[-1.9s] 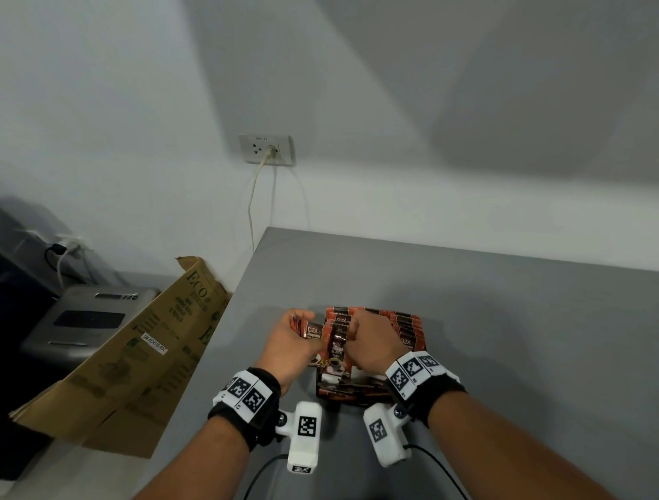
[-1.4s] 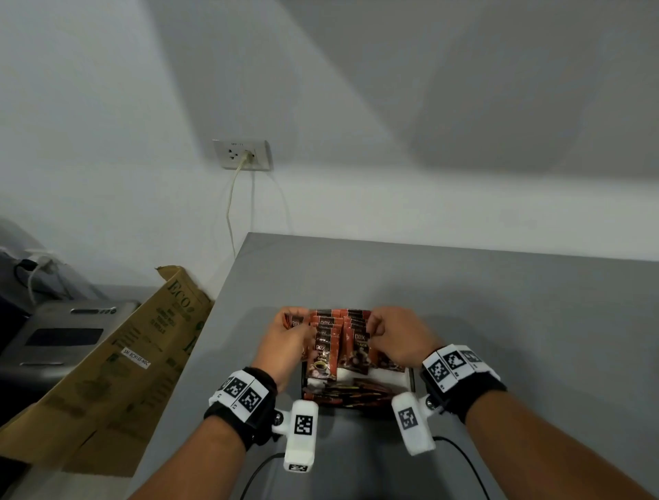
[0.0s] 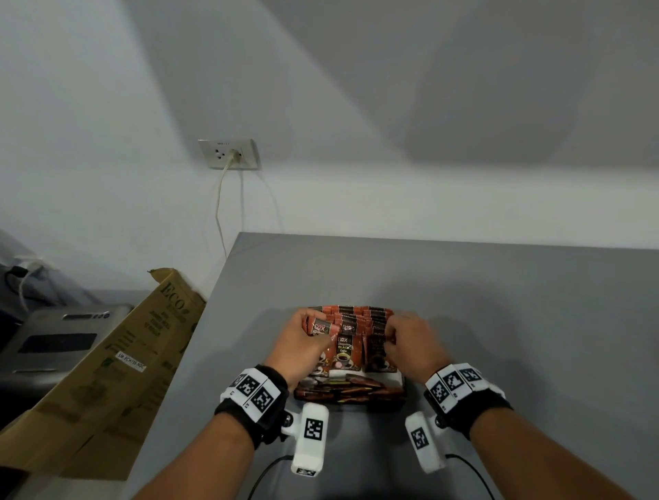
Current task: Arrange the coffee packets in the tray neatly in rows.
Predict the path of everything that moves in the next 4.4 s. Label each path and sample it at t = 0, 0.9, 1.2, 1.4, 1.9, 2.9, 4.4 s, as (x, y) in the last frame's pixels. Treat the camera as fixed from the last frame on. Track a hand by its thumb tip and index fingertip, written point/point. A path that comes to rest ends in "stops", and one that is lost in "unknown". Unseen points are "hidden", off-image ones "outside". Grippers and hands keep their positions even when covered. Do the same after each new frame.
small bunch of red coffee packets: (320, 328) (330, 336) (348, 353) (347, 357) hidden hidden hidden
bunch of red-orange coffee packets: hidden hidden hidden hidden (351, 385) (340, 365) (348, 334)
left hand: (330, 339)/(327, 318) (331, 331)/(333, 320) (345, 340)/(351, 337) (345, 341)/(350, 336) (335, 386)/(342, 370) (313, 362)/(324, 353) (360, 333)/(373, 318)
right hand: (390, 344)/(388, 340) (392, 351)/(386, 344) (376, 366)/(370, 362) (367, 381)/(363, 372) (364, 380)/(361, 374) (368, 363)/(363, 360) (344, 362)/(334, 304)

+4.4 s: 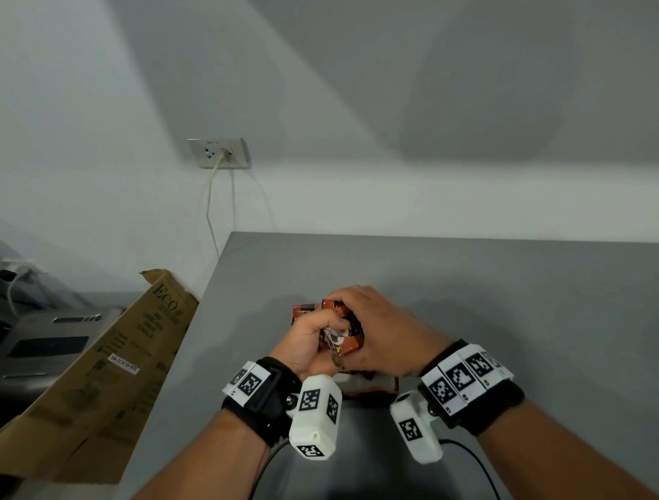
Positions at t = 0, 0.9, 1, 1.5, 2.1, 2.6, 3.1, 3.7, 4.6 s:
bunch of red-orange coffee packets: (339, 330) (334, 304) (336, 302) (344, 307) (344, 311) (343, 319) (347, 310) (348, 308) (348, 302)
left hand: (350, 328)/(364, 314) (346, 308)/(339, 282) (345, 307)/(341, 281) (355, 316)/(347, 295) (347, 318)/(341, 288) (329, 298)/(350, 313) (334, 310)/(337, 289) (342, 302)/(346, 302) (341, 310)/(328, 282)
right hand: (335, 358)/(324, 301) (350, 316)/(358, 306) (357, 310)/(364, 304) (363, 303)/(358, 293) (359, 312)/(356, 307) (364, 302)/(365, 299) (369, 300)/(370, 286) (368, 293)/(367, 285) (378, 299)/(374, 290)

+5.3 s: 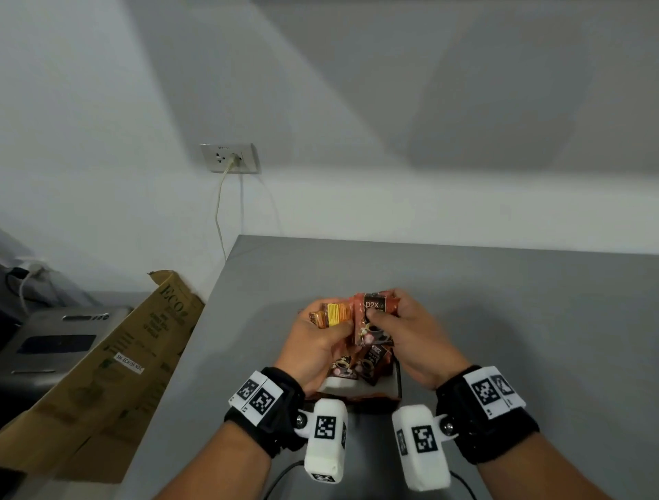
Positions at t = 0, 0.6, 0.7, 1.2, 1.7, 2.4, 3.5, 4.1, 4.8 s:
bunch of red-orange coffee packets: (353, 315) (357, 310) (359, 310) (363, 320) (371, 337) (344, 347) (345, 355) (342, 328) (308, 336)
left hand: (353, 323)/(350, 306) (350, 321)/(335, 294) (351, 320)/(346, 297) (333, 307)/(337, 312) (340, 345)/(336, 334) (348, 329)/(361, 323) (358, 349)/(355, 309) (365, 341)/(345, 302) (324, 335)/(320, 318)
right hand: (369, 309)/(365, 303) (376, 307)/(367, 298) (370, 305)/(364, 298) (389, 319)/(380, 306) (393, 339)/(382, 323) (347, 340)/(340, 322) (333, 393)/(323, 329) (365, 326)/(363, 323) (371, 368)/(360, 366)

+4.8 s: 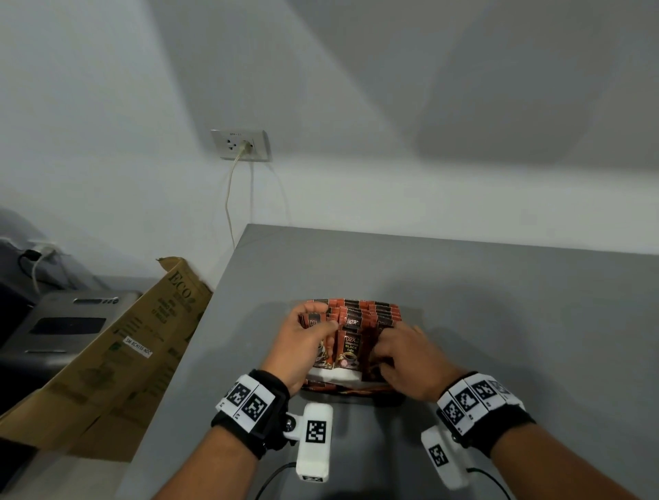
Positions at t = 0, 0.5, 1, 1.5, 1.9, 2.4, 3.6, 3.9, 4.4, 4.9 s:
bunch of red-orange coffee packets: (317, 326) (325, 331) (325, 332) (326, 333) (328, 337) (299, 314) (270, 318) (275, 332) (310, 330) (307, 325)
red and black coffee packet: hidden hidden hidden hidden hidden (351, 320) (321, 346) (315, 348) hidden hidden
left hand: (333, 326)/(329, 309) (340, 342)/(341, 320) (340, 344)/(340, 323) (341, 344)/(341, 325) (338, 352)/(346, 325) (320, 321)/(311, 303) (284, 327)/(283, 310) (284, 346)/(283, 321) (327, 352)/(317, 319) (318, 338)/(319, 318)
right hand: (379, 361)/(368, 358) (380, 365)/(366, 363) (363, 370)/(383, 384) (362, 374)/(383, 392) (363, 368)/(383, 382) (366, 316)/(362, 318) (343, 333)/(332, 331) (340, 337)/(326, 340) (322, 330)/(318, 323) (396, 347)/(386, 344)

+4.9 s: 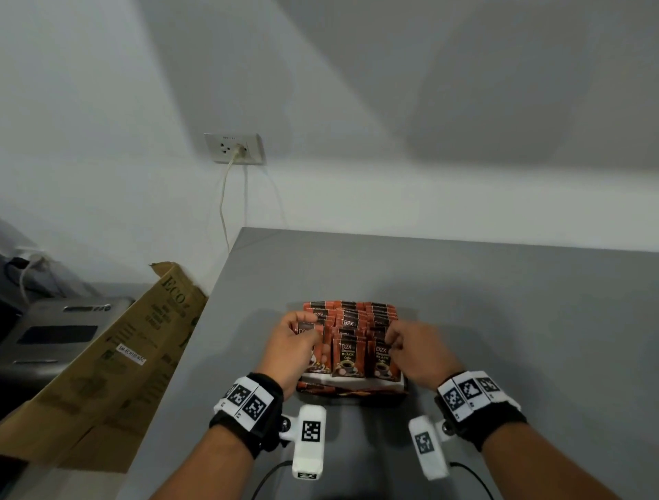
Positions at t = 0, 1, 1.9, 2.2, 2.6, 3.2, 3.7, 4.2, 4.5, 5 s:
bunch of orange coffee packets with yellow labels: hidden hidden hidden hidden (344, 385) (345, 360) (351, 328) (341, 329) (354, 336) (355, 327)
left hand: (316, 341)/(318, 321) (276, 325)/(283, 309) (309, 351)/(313, 335) (304, 371)/(316, 350) (333, 394)/(340, 376) (315, 347)/(319, 336) (346, 299)/(365, 310) (328, 322)/(326, 294) (368, 329)/(371, 313) (378, 344)/(372, 309)
right hand: (394, 348)/(385, 345) (338, 336)/(323, 342) (363, 340)/(357, 340) (358, 345)/(347, 346) (358, 379)/(355, 365) (385, 353)/(378, 357) (364, 323)/(354, 322) (373, 338)/(374, 314) (366, 342)/(369, 321) (371, 322)/(377, 299)

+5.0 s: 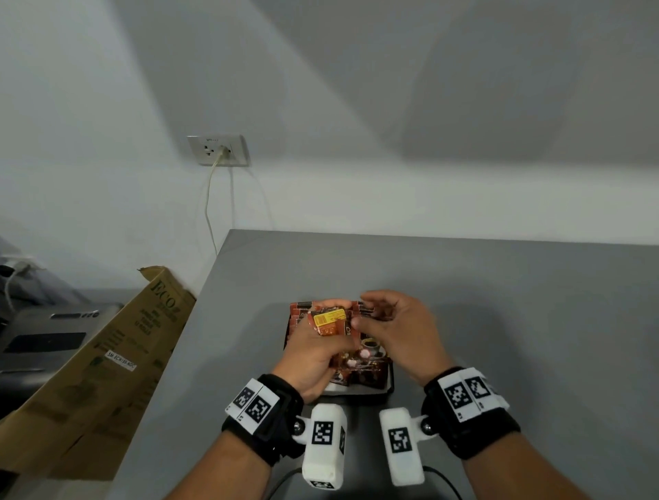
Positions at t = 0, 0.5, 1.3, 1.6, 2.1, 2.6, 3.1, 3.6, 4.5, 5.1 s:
bunch of orange coffee packets with yellow labels: (338, 326) (352, 322) (343, 320) (346, 323) (351, 319) (349, 322) (345, 324) (349, 326) (344, 326) (333, 334)
left hand: (360, 343)/(355, 308) (345, 324)/(343, 301) (336, 325)/(312, 291) (348, 327)/(331, 296) (349, 315)/(339, 309) (347, 324)/(334, 301) (340, 326)/(326, 295) (341, 328)/(327, 303) (327, 305)/(350, 310) (350, 340)/(351, 308)
right hand: (354, 320)/(360, 297) (378, 304)/(370, 301) (377, 317)/(375, 300) (362, 325)/(360, 315) (361, 317)/(354, 307) (365, 323)/(353, 314) (365, 325)/(358, 313) (365, 324)/(363, 312) (345, 328)/(351, 297) (329, 372)/(314, 305)

